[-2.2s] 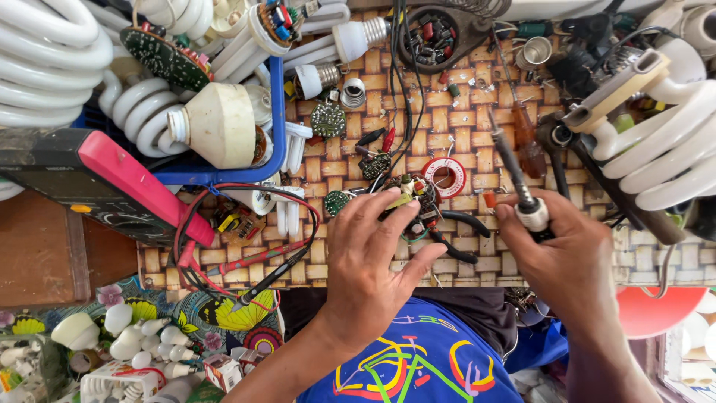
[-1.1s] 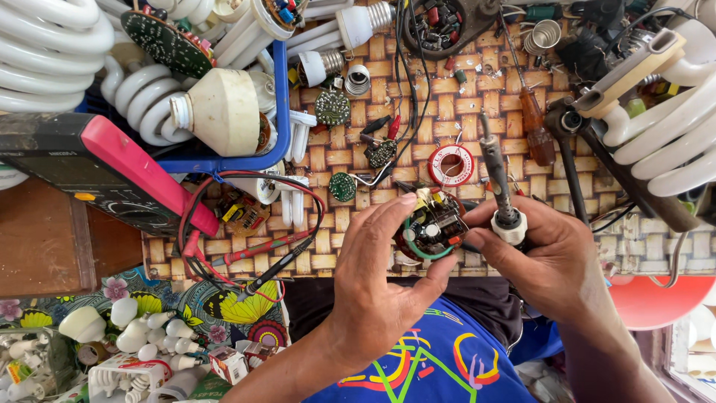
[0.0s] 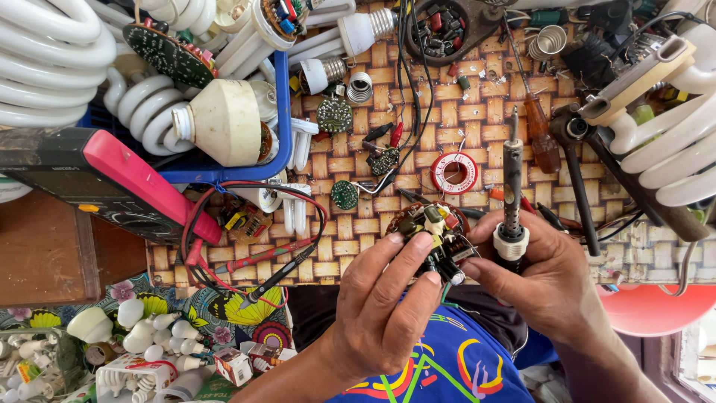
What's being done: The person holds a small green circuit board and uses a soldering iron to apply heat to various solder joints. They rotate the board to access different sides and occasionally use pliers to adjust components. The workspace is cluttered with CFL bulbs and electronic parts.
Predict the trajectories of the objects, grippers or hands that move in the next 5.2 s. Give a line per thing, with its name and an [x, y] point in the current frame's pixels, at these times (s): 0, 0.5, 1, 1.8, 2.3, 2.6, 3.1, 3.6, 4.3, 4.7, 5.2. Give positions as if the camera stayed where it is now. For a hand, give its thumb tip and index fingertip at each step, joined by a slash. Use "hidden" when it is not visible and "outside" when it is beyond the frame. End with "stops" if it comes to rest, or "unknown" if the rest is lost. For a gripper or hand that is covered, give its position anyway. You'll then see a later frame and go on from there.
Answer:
round green circuit board with components: [434, 240] [435, 242] [442, 244] [443, 244] [439, 248] [435, 250] [452, 262] [447, 266] [397, 249] [387, 259] [379, 267]
soldering iron: [511, 232] [515, 233] [514, 235] [515, 237] [510, 237] [510, 241] [525, 233] [512, 228] [506, 275] [496, 283] [493, 287]
left hand: [442, 285]/[429, 279] [434, 293]/[426, 285] [455, 291]/[433, 273] [453, 273]/[437, 235] [456, 275]/[440, 243] [452, 281]/[432, 241] [434, 291]/[435, 235] [416, 264]/[430, 247] [359, 265]/[372, 228] [349, 276]/[362, 236] [344, 266]/[361, 242]
right hand: [465, 267]/[474, 245] [479, 254]/[481, 247] [482, 254]/[475, 240] [478, 264]/[478, 252] [477, 261]/[472, 251] [485, 266]/[472, 253] [476, 249]/[484, 230] [464, 245]/[475, 228] [504, 288]/[509, 251] [491, 294]/[496, 264] [493, 300]/[489, 263]

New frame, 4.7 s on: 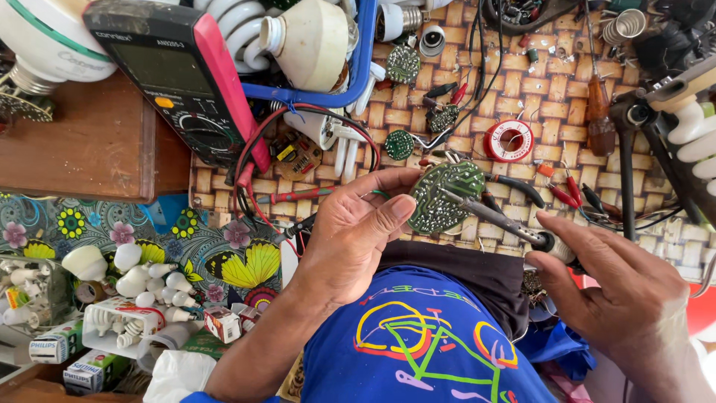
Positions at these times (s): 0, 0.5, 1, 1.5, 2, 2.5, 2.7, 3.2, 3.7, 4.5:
round green circuit board with components: [445, 197] [434, 205] [432, 203] [432, 194] [427, 204] [426, 192] [425, 188] [422, 195] [421, 198] [422, 202]
soldering iron: [540, 241] [536, 245] [534, 235] [532, 224] [529, 226] [525, 215] [527, 210] [527, 215] [527, 216] [527, 225]
left hand: [409, 205]/[419, 176] [403, 197]/[417, 182] [405, 196]/[417, 183] [406, 189]/[417, 177] [398, 189]/[410, 181] [404, 174]/[412, 165] [402, 171]/[410, 169] [395, 182]/[401, 179] [393, 184]/[402, 179] [396, 188]/[409, 175]
right hand: [533, 251]/[544, 222] [533, 258]/[536, 222] [527, 250]/[532, 220] [533, 238]/[528, 205] [534, 242]/[529, 208] [533, 239]/[524, 200] [535, 231]/[523, 193] [531, 239]/[523, 199] [531, 234]/[522, 198] [529, 240]/[526, 207]

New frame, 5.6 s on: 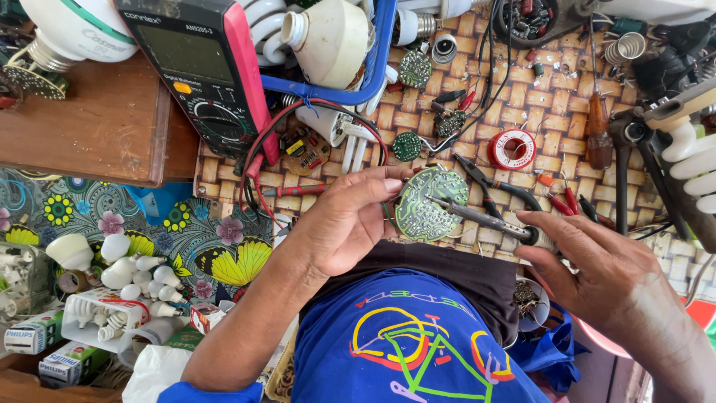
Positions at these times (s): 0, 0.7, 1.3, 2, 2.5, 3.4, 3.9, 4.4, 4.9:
round green circuit board with components: [431, 204] [432, 203] [430, 202] [428, 200] [437, 205] [439, 208] [442, 210] [441, 214] [433, 213]
soldering iron: [527, 235] [526, 239] [525, 240] [527, 241] [528, 246] stops
left hand: [396, 188]/[416, 175] [402, 188]/[419, 178] [400, 186]/[413, 177] [398, 185]/[408, 178] [406, 189]/[420, 179] [411, 194]/[424, 186] [413, 194]/[428, 189] [414, 195]/[429, 187] [408, 192]/[423, 187]
right hand: [522, 255]/[526, 216] [520, 258]/[527, 221] [518, 254]/[524, 221] [518, 257]/[527, 221] [526, 261]/[528, 225] [523, 264]/[526, 229] [528, 265]/[531, 229] [532, 273]/[528, 237] [521, 265]/[529, 230]

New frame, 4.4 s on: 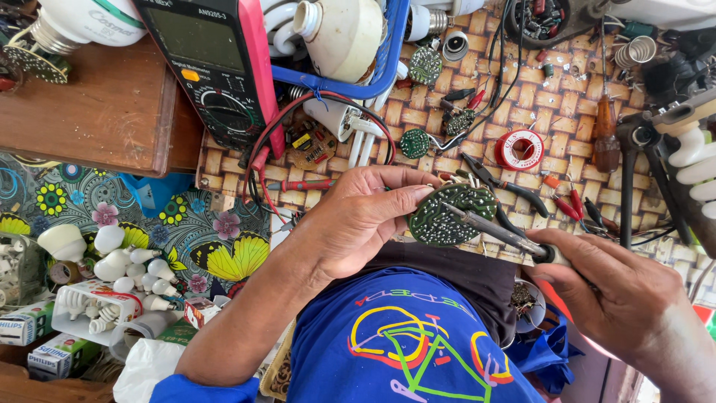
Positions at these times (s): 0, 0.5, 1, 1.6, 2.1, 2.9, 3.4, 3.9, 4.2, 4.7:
round green circuit board with components: [451, 213] [443, 212] [445, 213] [445, 211] [453, 212] [459, 214] [458, 203] [458, 199] [454, 201] [454, 205]
soldering iron: [540, 252] [537, 248] [532, 250] [536, 247] [539, 250] [547, 255] [532, 261] [520, 263] stops
left hand: [424, 192]/[439, 185] [418, 190]/[433, 185] [422, 193]/[433, 188] [420, 192]/[430, 184] [425, 195]/[439, 186] [430, 197]/[440, 191] [427, 196]/[425, 185] [423, 192]/[420, 185] [420, 191]/[420, 184] [419, 195]/[416, 190]
right hand: [540, 274]/[537, 238] [530, 266]/[538, 231] [535, 273]/[533, 234] [527, 267]/[538, 226] [539, 275]/[537, 229] [546, 275]/[545, 230] [527, 280]/[534, 234] [517, 282]/[525, 237] [519, 280]/[523, 237] [513, 278]/[523, 239]

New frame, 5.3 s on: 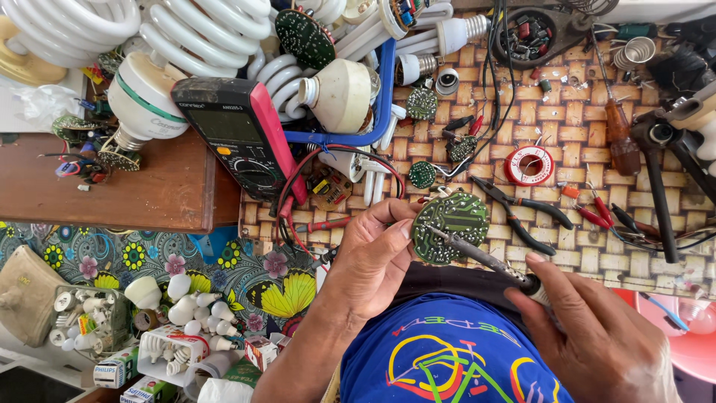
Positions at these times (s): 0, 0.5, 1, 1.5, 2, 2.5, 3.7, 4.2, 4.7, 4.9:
round green circuit board with components: [450, 227] [448, 226] [445, 221] [441, 220] [440, 220] [440, 220] [438, 218] [439, 219] [448, 226] [473, 246]
soldering iron: [527, 283] [527, 284] [520, 283] [514, 287] [515, 288] [517, 284] [513, 280] [515, 278] [538, 264] [536, 228]
left hand: [414, 223]/[417, 219] [413, 224]/[416, 219] [413, 223]/[411, 222] [407, 227]/[399, 225] [407, 229]/[400, 222] [404, 227]/[399, 221] [409, 218]/[403, 217] [408, 216]/[404, 218] [414, 219]/[412, 220] [441, 235]/[440, 234]
right hand: [513, 289]/[532, 259] [519, 297]/[531, 258] [516, 296]/[531, 253] [515, 308]/[515, 258] [513, 311]/[515, 256] [511, 302]/[518, 255] [507, 295]/[519, 250] [510, 293]/[518, 249] [511, 285]/[527, 239] [512, 244]/[520, 216]

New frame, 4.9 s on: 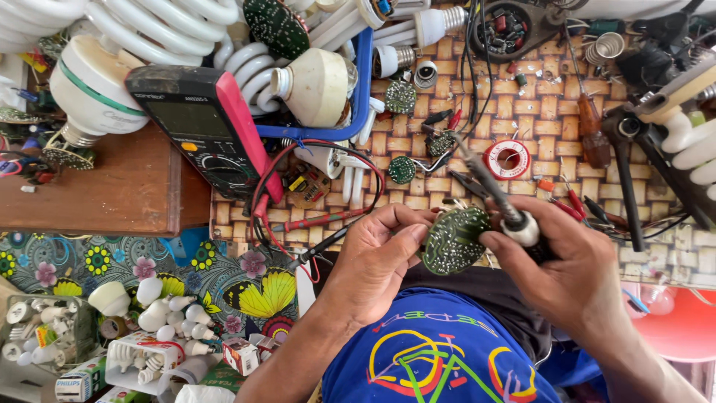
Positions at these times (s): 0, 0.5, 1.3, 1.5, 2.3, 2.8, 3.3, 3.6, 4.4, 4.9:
round green circuit board with components: [454, 240] [455, 238] [426, 242] [418, 244] [414, 251] stops
soldering iron: [515, 221] [515, 218] [507, 241] [535, 257] [536, 267] [529, 268] [528, 268] stops
left hand: [422, 229]/[421, 229] [424, 214]/[426, 210] [400, 186]/[402, 182] [397, 184]/[400, 180] [406, 187]/[410, 187] [409, 190]/[413, 193] [411, 190]/[415, 193] [410, 190]/[414, 194] [406, 189]/[408, 191] [406, 189]/[406, 187]
right hand: [492, 237]/[499, 208] [491, 233]/[495, 222] [497, 260]/[490, 227] [534, 266]/[536, 227] [522, 270]/[535, 244] [518, 275]/[527, 251] [518, 279]/[528, 253] [518, 279]/[526, 255] [510, 277]/[520, 251] [511, 278]/[521, 251]

